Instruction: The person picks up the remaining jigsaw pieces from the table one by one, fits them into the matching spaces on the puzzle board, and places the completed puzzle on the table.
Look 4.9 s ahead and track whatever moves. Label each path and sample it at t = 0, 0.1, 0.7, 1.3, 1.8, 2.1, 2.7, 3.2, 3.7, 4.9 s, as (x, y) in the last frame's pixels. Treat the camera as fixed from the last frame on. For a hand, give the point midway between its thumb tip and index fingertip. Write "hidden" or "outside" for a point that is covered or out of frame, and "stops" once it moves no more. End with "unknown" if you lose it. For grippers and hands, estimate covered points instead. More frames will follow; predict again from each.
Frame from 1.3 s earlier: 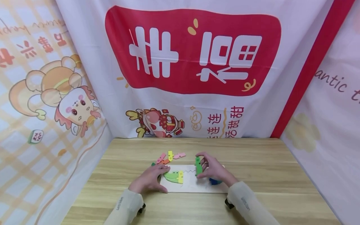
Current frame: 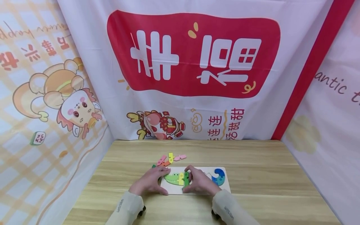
right hand: (180, 180) (180, 180) (180, 180) (180, 181) (180, 181) (180, 181) (180, 181) (191, 176) (215, 177) (218, 179)

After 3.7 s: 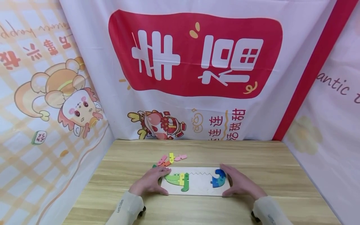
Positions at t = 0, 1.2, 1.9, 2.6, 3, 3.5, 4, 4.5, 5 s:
yellow puzzle piece: (171, 157) (172, 157) (171, 157) (170, 159) (173, 162) (176, 163) stops
left hand: (168, 180) (169, 157) (170, 158) (171, 159) (173, 162) (177, 163) (175, 162) stops

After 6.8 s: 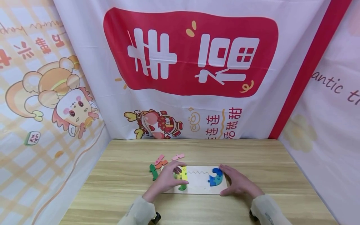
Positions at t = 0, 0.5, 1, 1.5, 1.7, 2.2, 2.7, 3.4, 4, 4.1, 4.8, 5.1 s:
yellow puzzle piece: (184, 173) (191, 178) stops
left hand: (185, 172) (192, 178) (190, 177) (189, 178) (189, 177) (189, 177) (188, 177) (171, 161) (162, 159) (162, 160) (162, 162) (163, 157)

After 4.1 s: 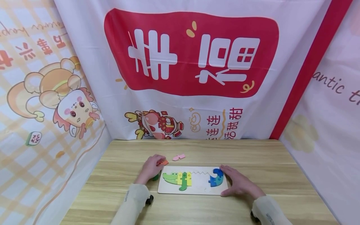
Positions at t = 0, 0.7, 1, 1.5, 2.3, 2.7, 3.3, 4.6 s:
orange puzzle piece: (163, 164) (162, 163) (163, 160) (164, 157) (169, 167) (170, 170) (170, 171) (172, 173)
left hand: (163, 161) (162, 162) (163, 157) (165, 154) (165, 165) (166, 168) (168, 170) (171, 166)

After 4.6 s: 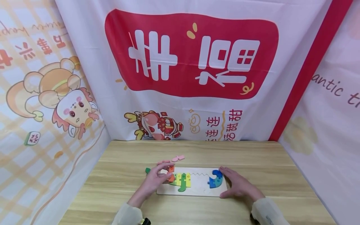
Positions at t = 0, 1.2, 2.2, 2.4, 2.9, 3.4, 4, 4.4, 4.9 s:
orange puzzle piece: (171, 174) (183, 177) (190, 178) (192, 178) stops
left hand: (170, 167) (183, 177) (190, 176) (192, 177) stops

